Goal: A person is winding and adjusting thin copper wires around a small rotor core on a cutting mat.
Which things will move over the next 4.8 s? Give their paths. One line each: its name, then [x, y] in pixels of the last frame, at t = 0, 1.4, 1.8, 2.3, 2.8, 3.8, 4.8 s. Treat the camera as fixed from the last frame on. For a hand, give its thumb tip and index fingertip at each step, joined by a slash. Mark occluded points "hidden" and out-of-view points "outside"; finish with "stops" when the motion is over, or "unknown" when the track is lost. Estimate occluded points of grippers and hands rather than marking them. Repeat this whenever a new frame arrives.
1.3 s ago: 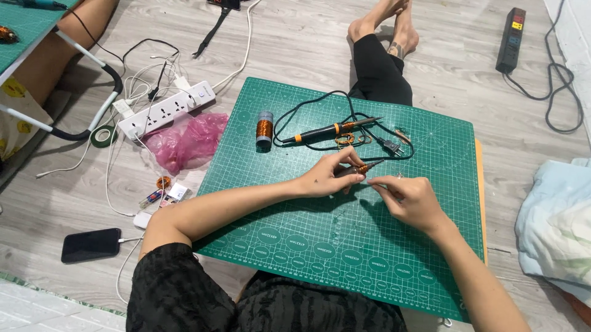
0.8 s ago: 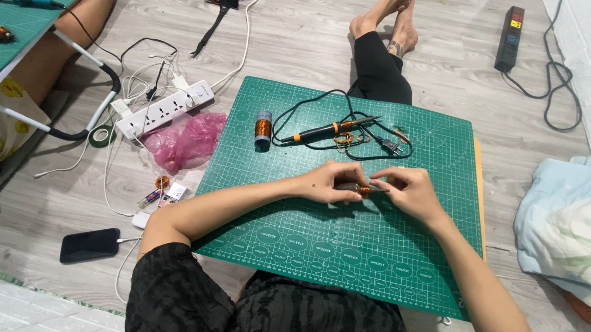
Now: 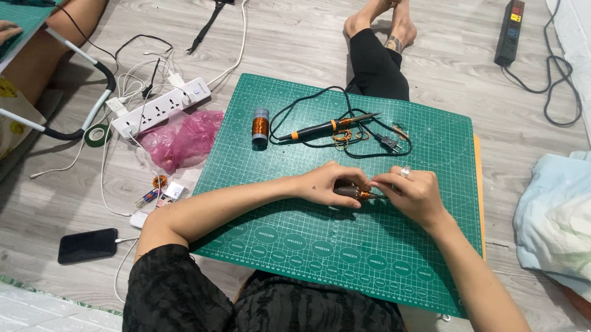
brown rotor core with copper windings and metal shaft: [349, 191] [349, 181] [349, 194] [347, 190] [346, 190] [347, 174] [349, 190]
left hand: [359, 206]/[367, 190] [361, 190]/[365, 176] [357, 207]/[363, 194] [355, 205]/[367, 187] [356, 204]/[365, 189] [362, 181]/[367, 172] [360, 201]/[368, 187]

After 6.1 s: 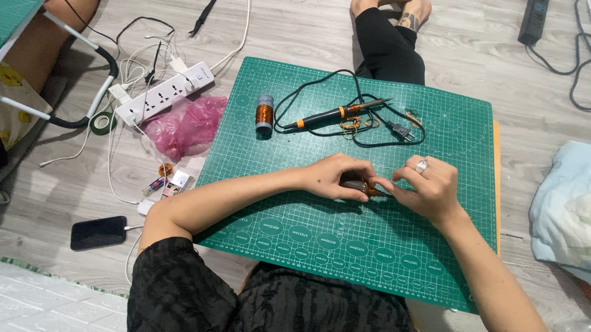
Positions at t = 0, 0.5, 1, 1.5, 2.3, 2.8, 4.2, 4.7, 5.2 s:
brown rotor core with copper windings and metal shaft: [355, 185] [355, 179] [352, 158] [354, 185] [354, 184] [353, 159] [357, 183] [358, 186] [357, 180]
left hand: [366, 203]/[371, 187] [369, 189]/[368, 181] [364, 157]/[366, 152] [361, 198]/[368, 183] [364, 199]/[372, 183] [367, 164]/[369, 152] [368, 198]/[377, 171] [367, 202]/[380, 178] [370, 193]/[373, 182]
right hand: [378, 174]/[399, 178] [384, 169]/[397, 176] [389, 173]/[381, 177] [381, 170]/[383, 170] [383, 176]/[394, 175] [383, 170]/[380, 172] [381, 170]/[388, 171] stops

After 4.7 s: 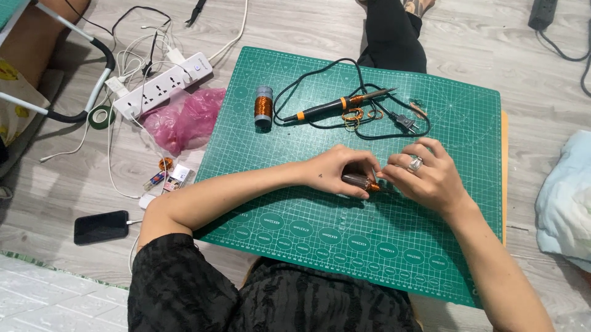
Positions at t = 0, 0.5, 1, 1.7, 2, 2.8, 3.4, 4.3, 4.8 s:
brown rotor core with copper windings and metal shaft: [356, 181] [356, 175] [355, 170] [352, 166] [347, 155] [349, 163] [358, 161] [346, 159] [345, 163]
left hand: [366, 197]/[379, 172] [370, 188]/[372, 177] [371, 177]/[374, 171] [362, 168]/[367, 164] [364, 158]/[368, 150] [364, 167]/[367, 163] [365, 156]/[376, 151] [353, 141]/[359, 155] [358, 139]/[363, 152]
right hand: [381, 167]/[389, 167] [380, 167]/[387, 168] [385, 166]/[391, 166] [385, 165]/[386, 162] [375, 171]/[371, 166] [380, 170]/[373, 153] [384, 161]/[379, 154] [371, 178]/[385, 178] [371, 180]/[391, 164]

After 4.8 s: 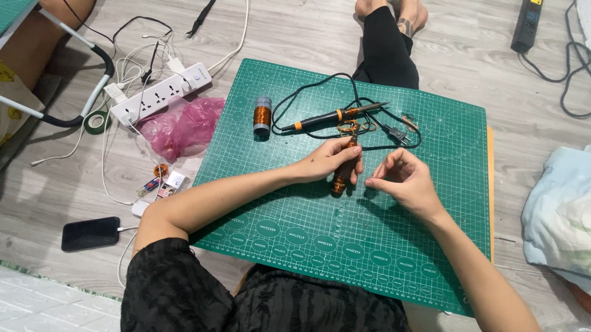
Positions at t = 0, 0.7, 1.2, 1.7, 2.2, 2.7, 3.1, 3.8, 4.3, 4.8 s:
brown rotor core with copper windings and metal shaft: [344, 169] [347, 165] [347, 157] [344, 150] [343, 155] [344, 154] [344, 153] [340, 148] stops
left hand: [357, 147]/[361, 159] [352, 141]/[359, 149] [349, 134]/[354, 140] [341, 126]/[347, 132] [348, 130]/[353, 137] [346, 128]/[352, 134] [345, 129]/[351, 135] [339, 123]/[346, 128] stops
right hand: [368, 186]/[389, 172] [366, 186]/[372, 161] [363, 189]/[368, 166] [374, 191]/[369, 176] [419, 158]/[410, 157] [418, 152]/[412, 155] [365, 173]/[361, 174] [374, 178]/[373, 180] [380, 193]/[362, 194] [401, 178]/[393, 178]

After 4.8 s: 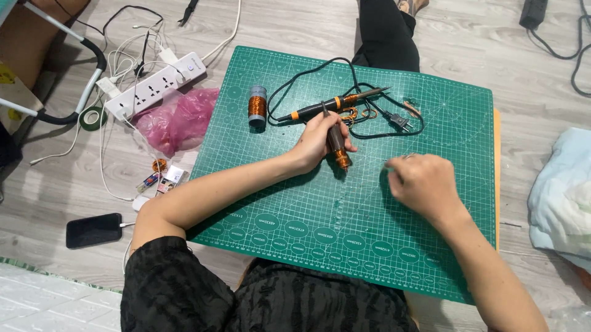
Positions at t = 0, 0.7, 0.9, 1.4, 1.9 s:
right hand: [400, 167]/[392, 168] [357, 175]/[359, 164] [363, 167]/[364, 170] [400, 154]/[380, 152] [391, 161]/[378, 163]

